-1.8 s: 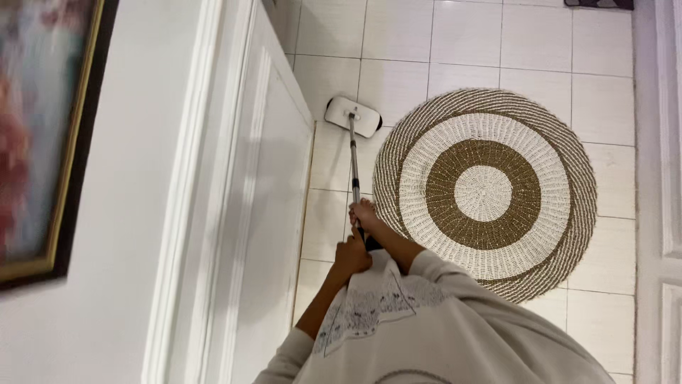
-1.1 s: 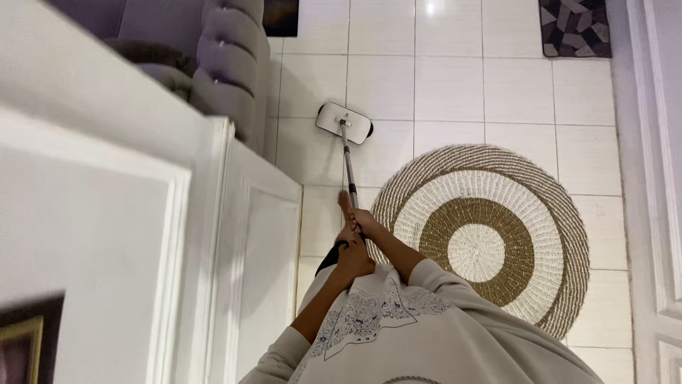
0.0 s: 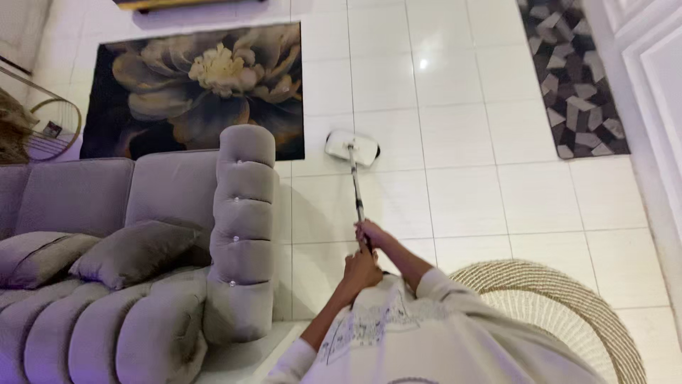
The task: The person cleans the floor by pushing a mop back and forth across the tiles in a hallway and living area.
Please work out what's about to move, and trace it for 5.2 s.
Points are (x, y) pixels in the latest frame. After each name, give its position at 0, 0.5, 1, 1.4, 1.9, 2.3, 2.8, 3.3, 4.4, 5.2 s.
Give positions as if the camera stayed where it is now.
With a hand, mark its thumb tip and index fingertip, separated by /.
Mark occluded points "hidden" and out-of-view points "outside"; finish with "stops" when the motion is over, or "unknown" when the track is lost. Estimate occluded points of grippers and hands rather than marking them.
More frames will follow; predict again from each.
white flat-head mop with metal handle: (352, 148) (340, 78) (327, 9) outside outside outside outside outside outside outside
left hand: (377, 267)/(356, 243) (365, 191)/(345, 168) (339, 109)/(326, 92) (336, 50)/(325, 36) outside outside outside outside outside outside
right hand: (351, 225)/(353, 226) (342, 154)/(346, 152) (325, 83)/(329, 82) (322, 33)/(327, 33) outside outside outside outside outside outside

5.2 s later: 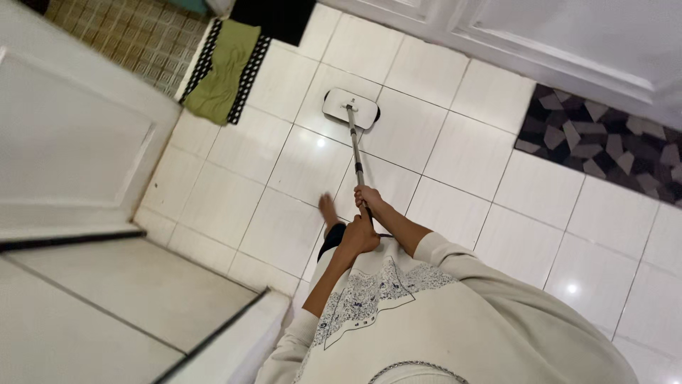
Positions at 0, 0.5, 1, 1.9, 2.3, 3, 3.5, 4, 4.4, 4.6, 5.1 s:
white flat-head mop with metal handle: (351, 109) (384, 48) (448, 58) (573, 135) (657, 162) outside outside outside outside outside outside
left hand: (375, 236)/(357, 204) (357, 159)/(360, 129) (349, 123)/(374, 104) (446, 108)/(484, 104) (517, 153)/(541, 141) (598, 132)/(633, 137) (680, 144)/outside outside outside outside outside
right hand: (354, 187)/(358, 191) (361, 121)/(366, 125) (387, 103)/(389, 109) (475, 123)/(471, 123) (542, 148)/(539, 151) (641, 145)/(640, 143) outside outside outside outside outside

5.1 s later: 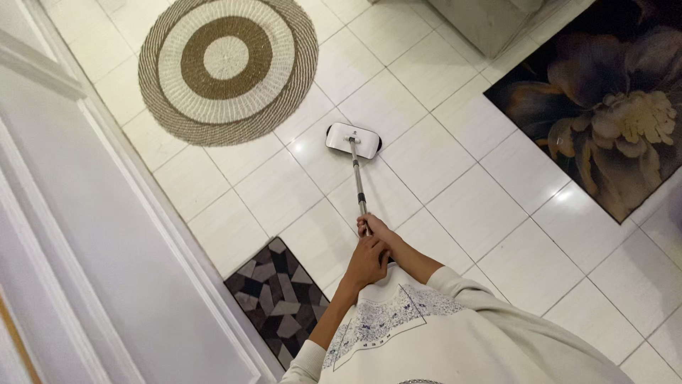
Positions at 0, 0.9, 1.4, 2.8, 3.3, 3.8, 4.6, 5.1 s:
white flat-head mop with metal handle: (353, 141) (332, 2) outside outside outside outside outside outside
left hand: (387, 253)/(386, 250) (364, 92)/(365, 93) (336, 23)/(336, 24) outside outside outside outside outside
right hand: (355, 212)/(358, 215) (340, 81)/(343, 84) (319, 31)/(323, 30) outside outside outside outside outside

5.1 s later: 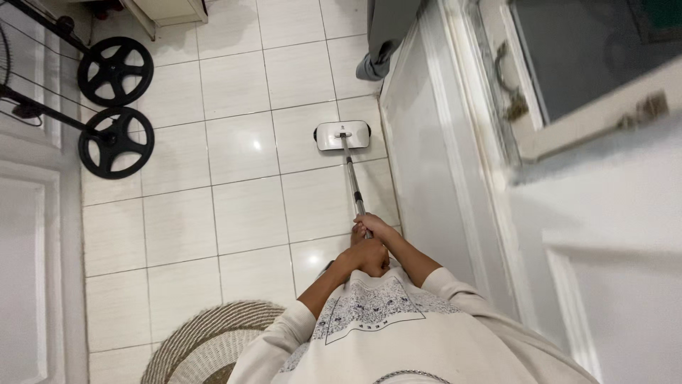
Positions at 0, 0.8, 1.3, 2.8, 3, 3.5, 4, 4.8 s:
white flat-head mop with metal handle: (342, 135) (324, 28) outside outside (112, 29) (85, 90) (40, 131) (170, 195)
left hand: (383, 270)/(379, 270) (364, 142)/(361, 144) (333, 82)/(326, 87) outside outside outside (122, 26)/(126, 37) (86, 82)/(101, 83)
right hand: (349, 218)/(358, 220) (334, 104)/(341, 107) (312, 64)/(318, 66) (215, 11)/(220, 10) (200, 20)/(204, 19) (177, 66)/(178, 64) (138, 96)/(138, 99) (149, 135)/(148, 133)

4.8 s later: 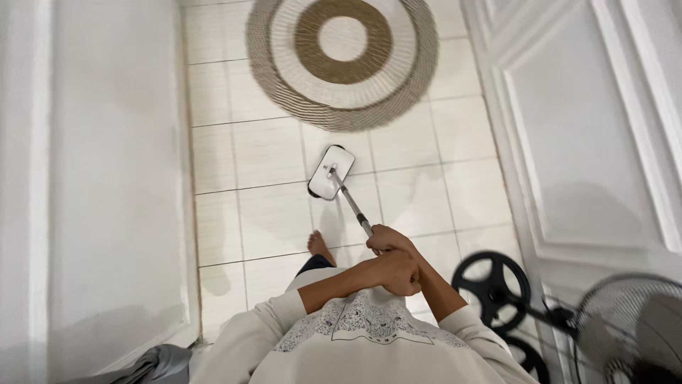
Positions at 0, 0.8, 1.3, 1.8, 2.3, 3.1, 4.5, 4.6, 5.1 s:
white flat-head mop with metal handle: (331, 172) (209, 106) (176, 39) outside outside outside outside outside outside
left hand: (411, 287)/(395, 287) (294, 201)/(294, 200) (245, 132)/(219, 116) (182, 104)/(156, 71) (154, 66)/(145, 52) outside outside outside outside
right hand: (375, 246)/(377, 249) (261, 176)/(268, 179) (215, 118)/(223, 121) (166, 69)/(167, 72) (146, 35)/(148, 40) outside outside outside outside

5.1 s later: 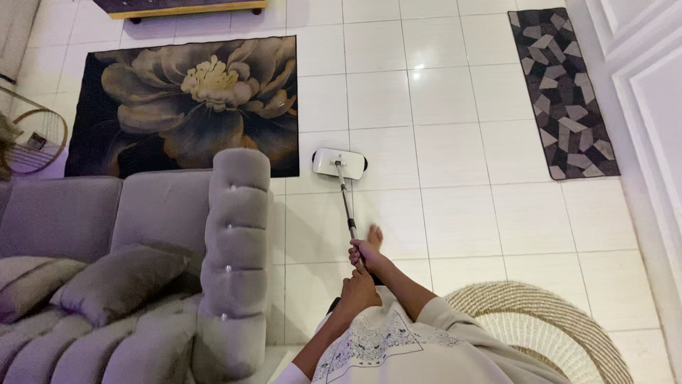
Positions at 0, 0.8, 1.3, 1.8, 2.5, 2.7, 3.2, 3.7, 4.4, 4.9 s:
white flat-head mop with metal handle: (340, 163) (335, 51) outside outside outside outside outside outside outside outside
left hand: (378, 302)/(355, 265) (370, 162)/(350, 140) (338, 87)/(326, 67) (328, 30)/(330, 17) outside outside outside outside outside outside
right hand: (348, 239)/(354, 245) (342, 124)/(346, 128) (323, 58)/(323, 60) (316, 10)/(319, 10) outside outside outside outside outside outside

